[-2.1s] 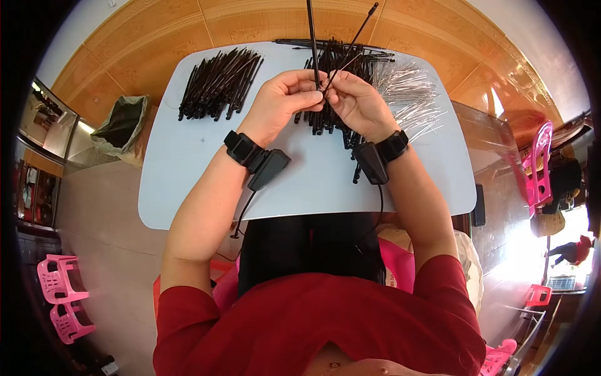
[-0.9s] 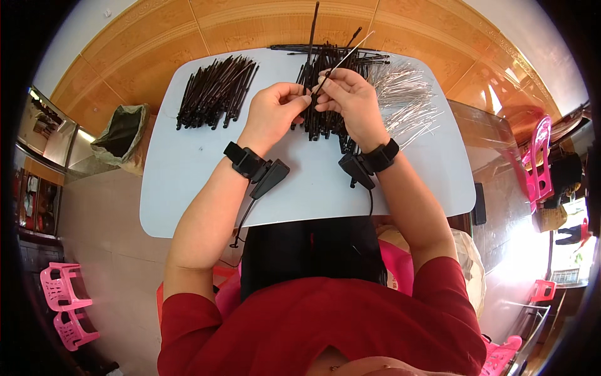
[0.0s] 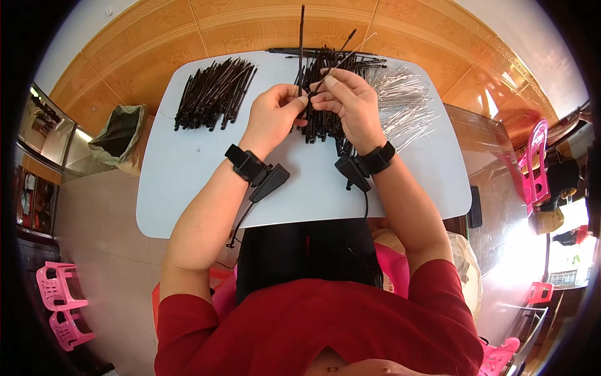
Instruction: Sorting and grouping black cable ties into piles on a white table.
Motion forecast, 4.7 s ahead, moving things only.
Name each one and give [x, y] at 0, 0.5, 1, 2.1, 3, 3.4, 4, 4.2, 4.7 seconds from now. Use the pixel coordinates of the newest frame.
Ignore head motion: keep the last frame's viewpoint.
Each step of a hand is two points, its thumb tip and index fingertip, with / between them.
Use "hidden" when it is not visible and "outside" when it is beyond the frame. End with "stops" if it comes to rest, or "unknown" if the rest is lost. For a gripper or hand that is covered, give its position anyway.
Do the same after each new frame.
black hinged rod: [301, 73] [326, 76] [310, 67] hidden hidden hidden hidden hidden hidden
thin silver wire: [345, 59] [346, 75] [336, 69] hidden hidden hidden hidden hidden hidden
black hinged rod: hidden hidden hidden [287, 89] [285, 102] [285, 102] [309, 128] [299, 116] [298, 113]
left hand: [305, 99]/[306, 97] [312, 109]/[310, 102] [297, 97]/[297, 92] [273, 110]/[267, 105] [284, 97]/[285, 101] [286, 99]/[289, 101] [305, 121]/[308, 121] [296, 108]/[299, 110] [292, 103]/[296, 105]
right hand: [333, 76]/[326, 77] [336, 79]/[339, 85] [323, 81]/[325, 77] [320, 84]/[316, 80] [411, 121]/[418, 130] [405, 122]/[411, 130] [367, 104]/[363, 108] [376, 138]/[378, 138] [375, 150]/[375, 144]

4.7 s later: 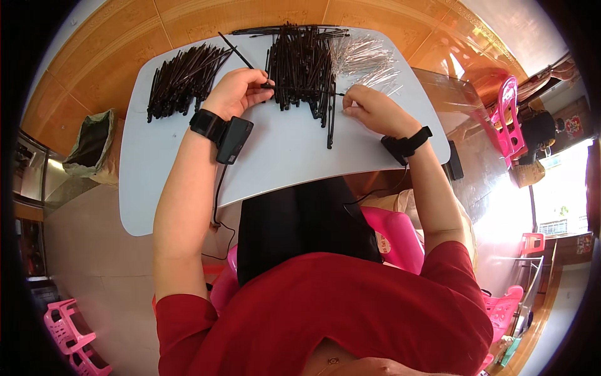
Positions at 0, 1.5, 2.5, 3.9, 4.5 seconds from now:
black hinged rod: [269, 86] [264, 73] [266, 75] [293, 87] [294, 88]
left hand: [262, 76]/[265, 78] [265, 69]/[264, 69] [265, 72]/[263, 72] [295, 92]/[299, 69] [295, 92]/[302, 66]
right hand: [349, 111]/[348, 105] [339, 45]/[334, 45] [353, 71]/[357, 76] [312, 61]/[306, 68] [310, 63]/[304, 71]

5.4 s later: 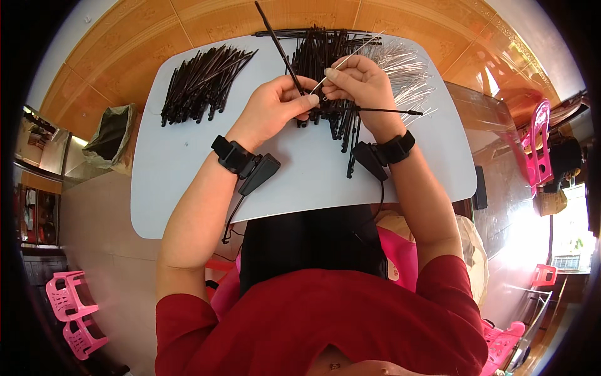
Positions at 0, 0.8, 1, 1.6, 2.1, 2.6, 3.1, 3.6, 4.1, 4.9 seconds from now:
black hinged rod: [305, 96] [294, 85] [293, 84] [291, 85] [294, 89] [295, 96] [297, 97] [297, 96] [297, 97] [302, 99]
left hand: [313, 100]/[315, 88] [308, 96]/[307, 94] [305, 96]/[302, 94] [309, 90]/[307, 98] [311, 97]/[310, 96] [316, 105]/[314, 105] [319, 106]/[317, 107] [318, 103]/[318, 107] [318, 101]/[318, 107] [321, 106]/[318, 112]
right hand: [333, 69]/[331, 67] [337, 72]/[326, 74] [337, 69]/[325, 72] [336, 66]/[330, 70] [333, 68]/[326, 70] [329, 73]/[328, 79] stops

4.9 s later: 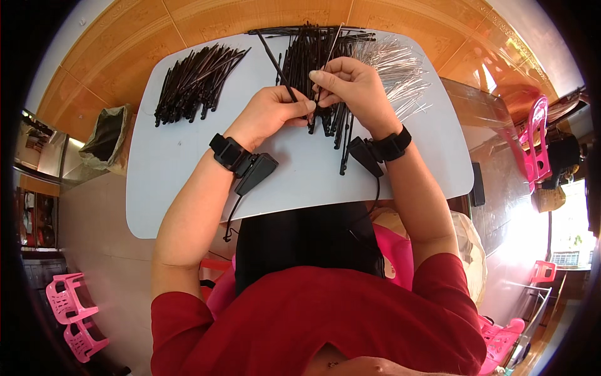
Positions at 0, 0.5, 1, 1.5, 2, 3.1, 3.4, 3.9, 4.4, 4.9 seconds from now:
black hinged rod: [293, 96] [291, 93] [293, 94] [296, 93] [300, 79] [193, 47] [206, 64] hidden hidden hidden
thin silver wire: [330, 57] [331, 54] [333, 53] [329, 60] [341, 58] [198, 41] hidden hidden hidden hidden
black hinged rod: hidden hidden hidden hidden hidden [278, 84] [278, 84] [278, 84] [270, 94] [267, 78]
thin silver wire: hidden hidden hidden hidden hidden [327, 82] [329, 82] [333, 82] [339, 83] [351, 79]
left hand: [312, 103]/[310, 109] [311, 99]/[307, 107] [313, 95]/[309, 107] [315, 100]/[305, 112] [304, 88]/[308, 93] [188, 62]/[186, 63] [194, 73]/[191, 72] [227, 73]/[225, 67] [268, 106]/[261, 100] [255, 94]/[253, 84]
right hand: [316, 74]/[321, 78] [319, 69]/[323, 73] [322, 66]/[324, 69] [318, 72]/[322, 76] [338, 55]/[338, 62] [339, 56]/[334, 47] [338, 58]/[334, 51] [332, 85]/[330, 79] [331, 89]/[335, 86] [344, 84]/[340, 84]

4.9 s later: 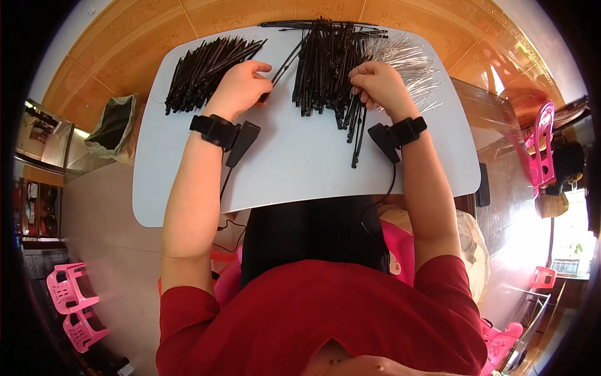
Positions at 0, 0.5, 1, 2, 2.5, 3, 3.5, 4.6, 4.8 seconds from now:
black hinged rod: [282, 70] [294, 50] [304, 54] [318, 67] [317, 67] [317, 67] [318, 59] [320, 53] [325, 54]
thin silver wire: [364, 75] [374, 61] [363, 47] [345, 61] [349, 57] [351, 55] [347, 47] stops
left hand: [268, 86]/[266, 75] [294, 81]/[302, 73] [305, 89]/[308, 74] [320, 95]/[322, 79] [318, 93]/[320, 76] [319, 90]/[321, 77] [315, 92]/[314, 89] stops
right hand: [357, 80]/[353, 79] [366, 67]/[363, 62] [355, 55]/[349, 56] [340, 64]/[334, 69] [340, 63]/[333, 67] [342, 60]/[335, 64] [339, 59]/[339, 52] [342, 58]/[330, 59] [341, 61]/[334, 66]

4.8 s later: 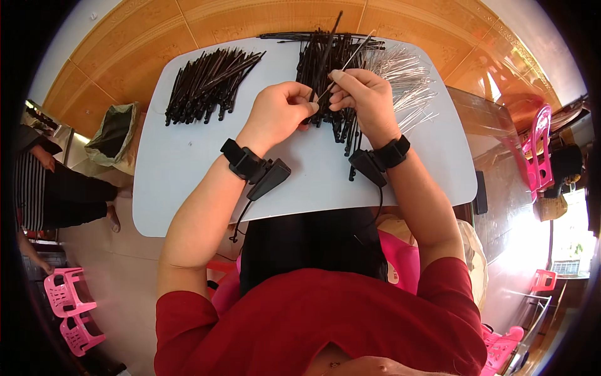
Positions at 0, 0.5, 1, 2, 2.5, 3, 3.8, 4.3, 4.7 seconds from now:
black hinged rod: [323, 68] [333, 72] [193, 60] hidden hidden hidden hidden hidden hidden
black hinged rod: hidden hidden hidden hidden hidden [311, 93] [314, 76] [309, 84] [312, 86]
thin silver wire: hidden hidden hidden hidden hidden hidden hidden [408, 139] [405, 156]
left hand: [316, 105]/[313, 104] [319, 109]/[321, 99] [194, 76]/[189, 72] [226, 96]/[214, 82] [301, 108]/[293, 102] [319, 117]/[314, 118] [324, 109]/[324, 110] [317, 103]/[317, 107] [318, 102]/[317, 105]
right hand: [338, 74]/[332, 79] [339, 69]/[332, 76] [347, 66]/[339, 62] [353, 68]/[346, 67] [336, 90]/[355, 98] [359, 92]/[367, 105] [404, 127]/[406, 122] [396, 190]/[397, 173] [395, 206]/[394, 197]

